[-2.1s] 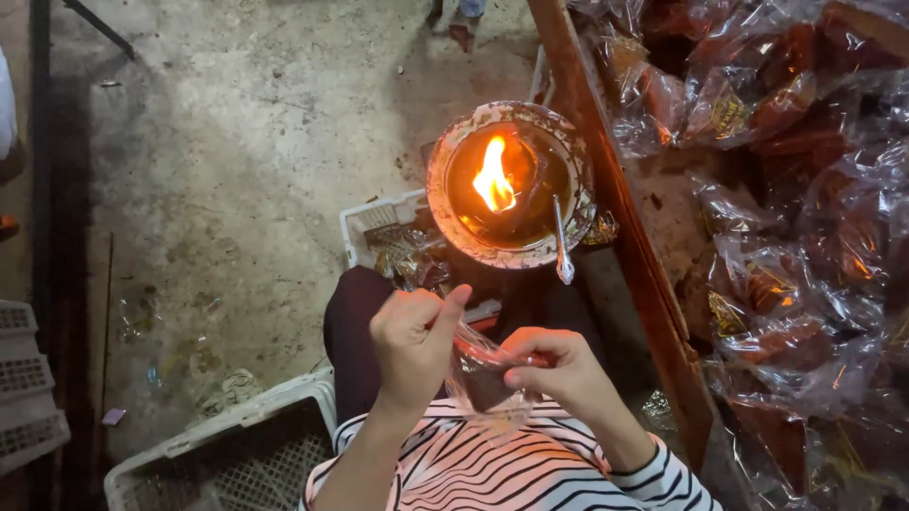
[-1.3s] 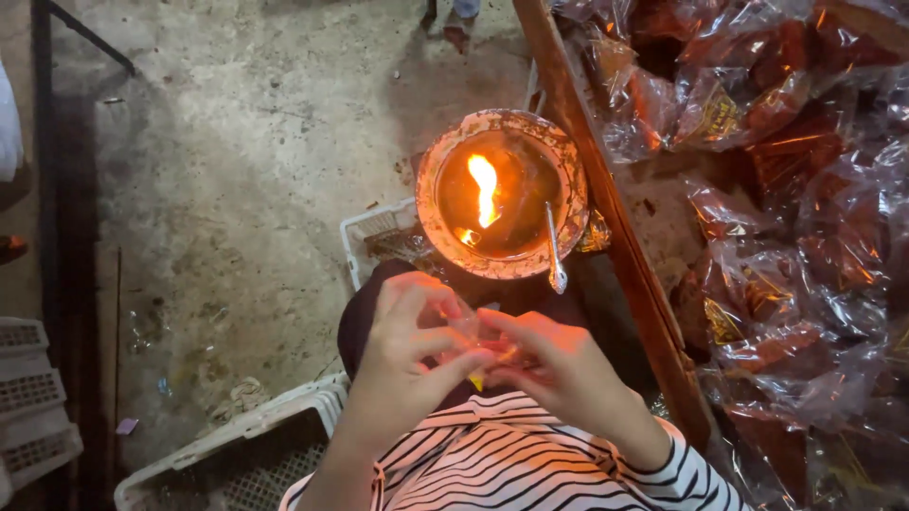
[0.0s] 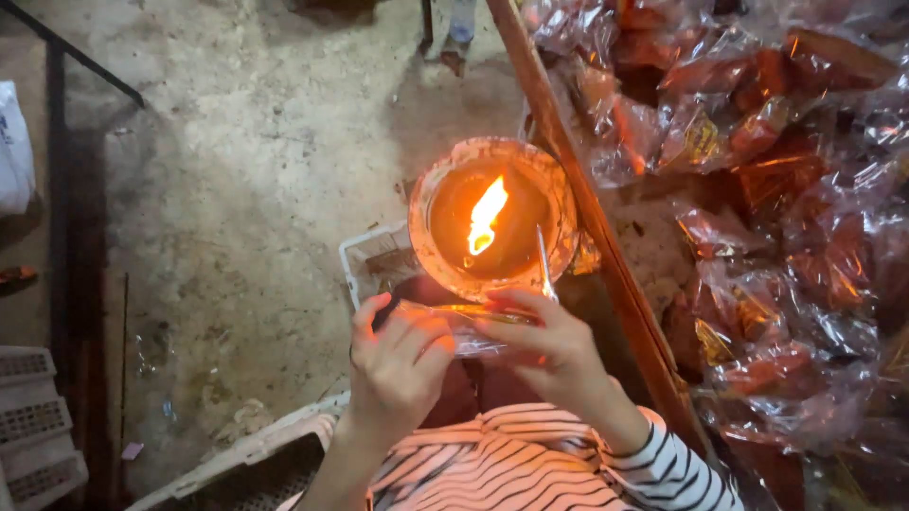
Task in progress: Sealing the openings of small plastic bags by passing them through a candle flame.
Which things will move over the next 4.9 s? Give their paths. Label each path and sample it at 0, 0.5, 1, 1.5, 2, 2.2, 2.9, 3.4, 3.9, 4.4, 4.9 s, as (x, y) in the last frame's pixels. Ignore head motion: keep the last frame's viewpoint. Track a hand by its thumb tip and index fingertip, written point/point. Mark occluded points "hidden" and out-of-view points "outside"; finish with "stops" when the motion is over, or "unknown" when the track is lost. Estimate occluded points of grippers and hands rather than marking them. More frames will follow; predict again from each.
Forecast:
clear plastic bag with brown wedge: (472, 324) (505, 332) (498, 374) (482, 356) (493, 304) (489, 324) (484, 375) hidden hidden hidden hidden
clear plastic bag with brown wedge: (633, 132) (633, 132) (633, 132) (633, 132) (633, 132) (633, 132) (633, 132) (633, 132) (633, 132) (644, 130) (494, 373)
left hand: (435, 333)/(443, 350) (471, 353)/(446, 378) (518, 422)/(528, 418) (490, 382)/(497, 398) (554, 465)/(566, 477) (512, 399)/(561, 425) (480, 388)/(494, 358) (417, 352)/(402, 337) (368, 373)/(344, 342) (374, 384)/(348, 353) (521, 385)/(509, 371)
right hand: (493, 354)/(483, 322) (541, 318)/(564, 324) (510, 359)/(527, 377) (497, 329)/(476, 326) (492, 270)/(492, 280) (491, 278)/(490, 298) (489, 354)/(512, 361) (673, 325)/(663, 331) (691, 196)/(655, 123) (658, 130)/(649, 124) (562, 414)/(535, 397)

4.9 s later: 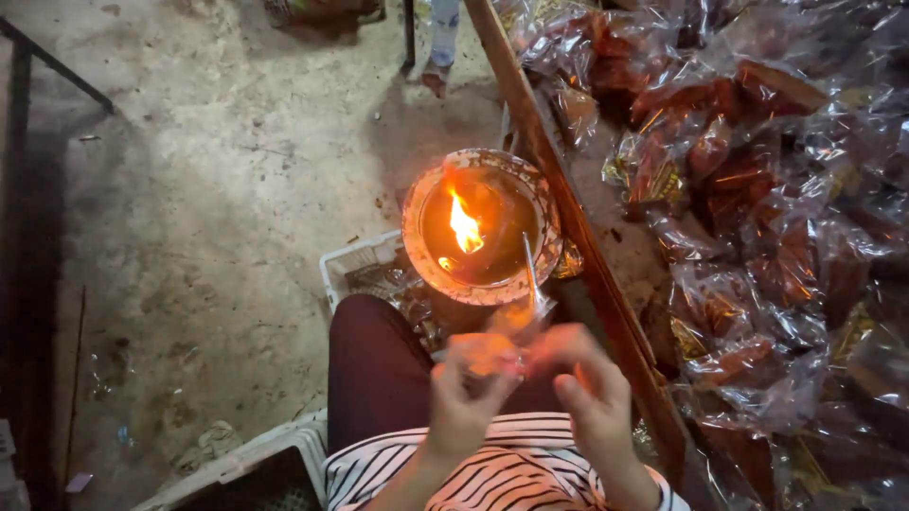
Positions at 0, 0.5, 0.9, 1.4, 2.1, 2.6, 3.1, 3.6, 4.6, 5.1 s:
clear plastic bag with brown wedge: (500, 345) (467, 344) (479, 337) (486, 331) (535, 363) (516, 416) (495, 295) (490, 344) (437, 362) hidden
clear plastic bag with brown wedge: (709, 149) (709, 149) (709, 149) (709, 149) (709, 149) (709, 149) (709, 149) (709, 149) (709, 149) (707, 178)
left hand: (518, 368)/(506, 355) (422, 324)/(440, 336) (463, 339)/(468, 348) (486, 337)/(488, 322) (503, 424)/(502, 384) (527, 447)/(541, 445) (548, 470)/(555, 471) (454, 343)/(501, 339) (416, 373)/(438, 378) (437, 365)/(448, 351)
right hand: (565, 382)/(535, 374) (502, 364)/(508, 346) (512, 365)/(528, 338) (530, 327)/(521, 345) (556, 325)/(592, 330) (531, 445)/(507, 397) (487, 260)/(485, 266) (489, 305)/(509, 332) (646, 181)/(666, 163) (698, 213)/(731, 172)

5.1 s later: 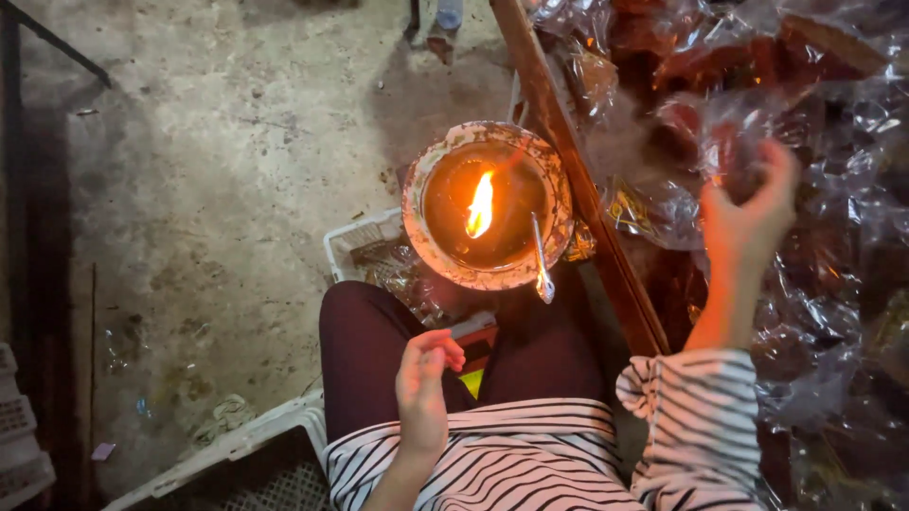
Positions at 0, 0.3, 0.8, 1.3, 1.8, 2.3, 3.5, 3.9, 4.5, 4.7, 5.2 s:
clear plastic bag with brown wedge: (731, 149) (582, 265) (457, 344) (457, 323) (476, 319) (517, 354) (464, 325) (463, 347) hidden hidden hidden
clear plastic bag with brown wedge and yellow label: (650, 213) (650, 213) (650, 213) (650, 213) (650, 213) (650, 213) (650, 213) (650, 213) (641, 205) (666, 189) (493, 314)
left hand: (437, 352)/(449, 336) (493, 380)/(474, 309) (437, 329)/(437, 337) (420, 301)/(401, 345) (463, 325)/(451, 343) (519, 428)/(508, 426) (430, 315)/(468, 300) (428, 331)/(467, 314) (406, 345)/(427, 349) (414, 341)/(437, 322) (489, 311)/(481, 291)
right hand: (719, 188)/(759, 142) (630, 302)/(614, 275) (477, 381)/(473, 341) (509, 332)/(514, 319) (504, 341)/(503, 323) (531, 295)/(525, 276) (501, 332)/(509, 345) (467, 356)/(493, 284) (584, 208)/(614, 171) (649, 194)/(675, 148) (504, 335)/(528, 289)

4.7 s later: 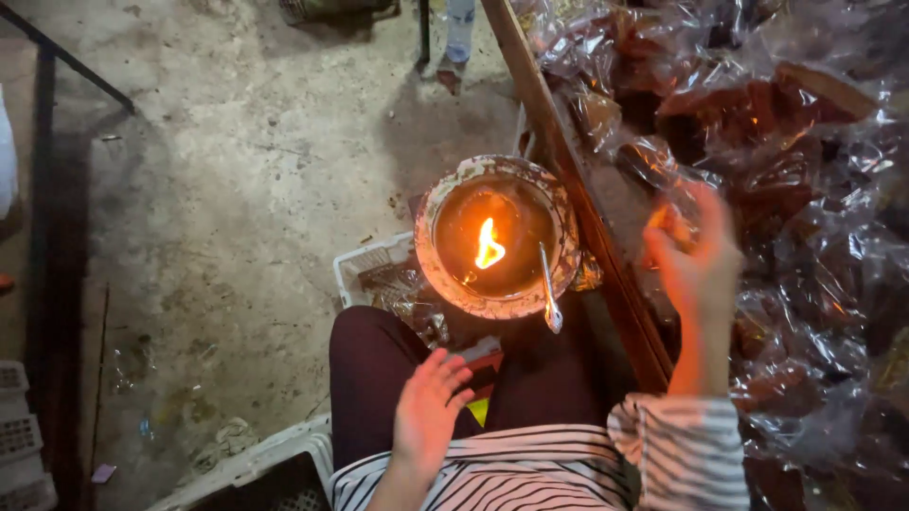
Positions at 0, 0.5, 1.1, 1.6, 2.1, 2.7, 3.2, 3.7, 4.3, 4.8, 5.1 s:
clear plastic bag with brown wedge and yellow label: (670, 227) (502, 345) (477, 355) (481, 314) (486, 336) (490, 386) (482, 360) (494, 353) (532, 367) (524, 421) (513, 322)
left hand: (422, 369)/(445, 350) (498, 343)/(491, 323) (464, 336)/(461, 334) (443, 381)/(392, 271) (410, 382)/(420, 342) (495, 410)/(476, 369) (438, 365)/(426, 334) (471, 365)/(481, 365) (495, 408)/(464, 405) (538, 461)/(548, 425) (550, 501)/(547, 497)
right hand: (654, 231)/(679, 188) (512, 366)/(536, 320) (498, 375)/(498, 348) (547, 337)/(540, 316) (513, 384)/(527, 391) (526, 389)/(536, 392) (552, 356)/(545, 357) (566, 346)/(559, 373) (573, 363)/(618, 379) (541, 426)/(522, 401) (514, 307)/(514, 309)

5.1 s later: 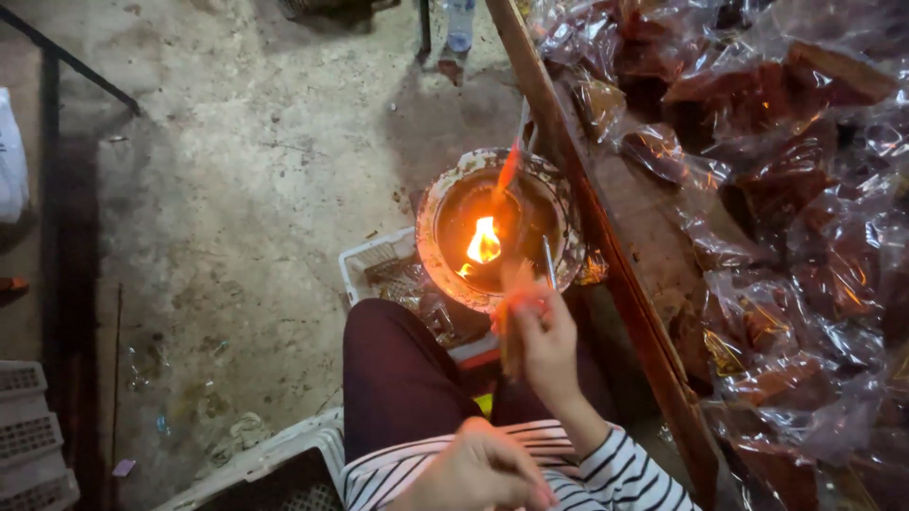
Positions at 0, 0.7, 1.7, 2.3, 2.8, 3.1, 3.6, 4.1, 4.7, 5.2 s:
clear plastic bag with brown wedge and yellow label: (516, 319) (507, 343) hidden hidden hidden hidden hidden hidden hidden hidden
clear plastic bag with brown wedge: (666, 156) (666, 156) (673, 162) (544, 378) (477, 362) (488, 376) (502, 354) (500, 360) (519, 377) (524, 443)
left hand: (553, 500)/(550, 496) (491, 373)/(532, 378) (422, 363)/(441, 368) (526, 404)/(530, 406) (498, 418)/(421, 295) (473, 364)/(461, 386) (511, 423)/(473, 361) (457, 363)/(466, 373) (482, 394)/(460, 411) (529, 508)/(538, 493)
right hand: (516, 304)/(516, 306) (500, 302)/(501, 316) (676, 185)/(734, 173) (552, 391)/(528, 389) (516, 391)/(507, 370) (506, 390)/(495, 361) (558, 337)/(567, 373) (554, 365)/(575, 378) (554, 397)/(574, 391) (529, 383)/(532, 386)

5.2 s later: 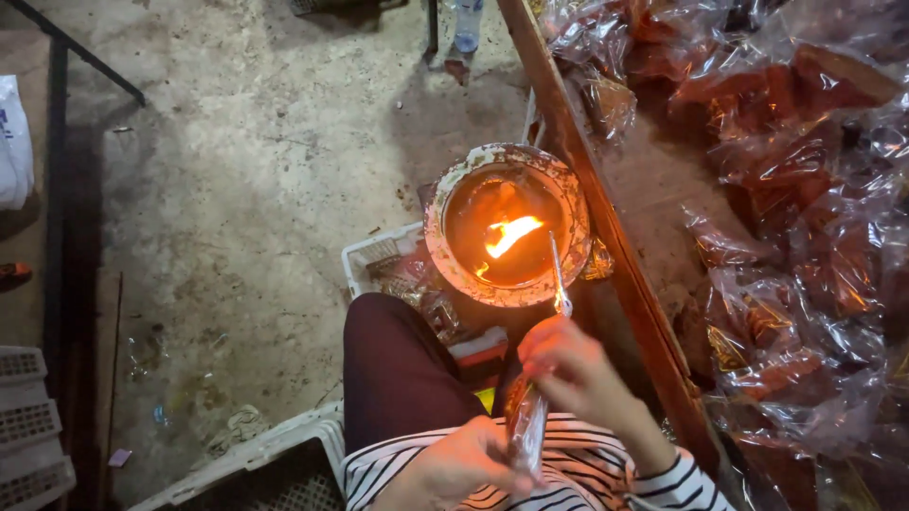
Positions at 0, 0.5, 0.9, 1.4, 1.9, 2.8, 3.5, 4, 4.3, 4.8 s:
clear plastic bag with brown wedge: (525, 423) (506, 392) (508, 304) (480, 338) (481, 389) hidden hidden hidden hidden hidden
clear plastic bag with brown wedge: (724, 240) (724, 240) (724, 240) (724, 240) (724, 240) (610, 310) (456, 415) (463, 385) (445, 378) (476, 341)
left hand: (528, 491)/(537, 478) (526, 442)/(518, 447) (548, 441)/(548, 445) (447, 339)/(486, 317) (445, 374)/(471, 366) (554, 427)/(506, 332) (416, 364)/(418, 408) (430, 358)/(448, 381) (388, 353)/(405, 378) (500, 377)/(474, 334)
right hand: (530, 367)/(533, 371) (501, 375)/(507, 364) (500, 269)/(497, 276) (510, 343)/(532, 366) (654, 264)/(647, 257) (621, 321)/(623, 327) (475, 458)/(457, 417) (473, 438)/(489, 413) (486, 413)/(473, 395) (530, 336)/(539, 357)

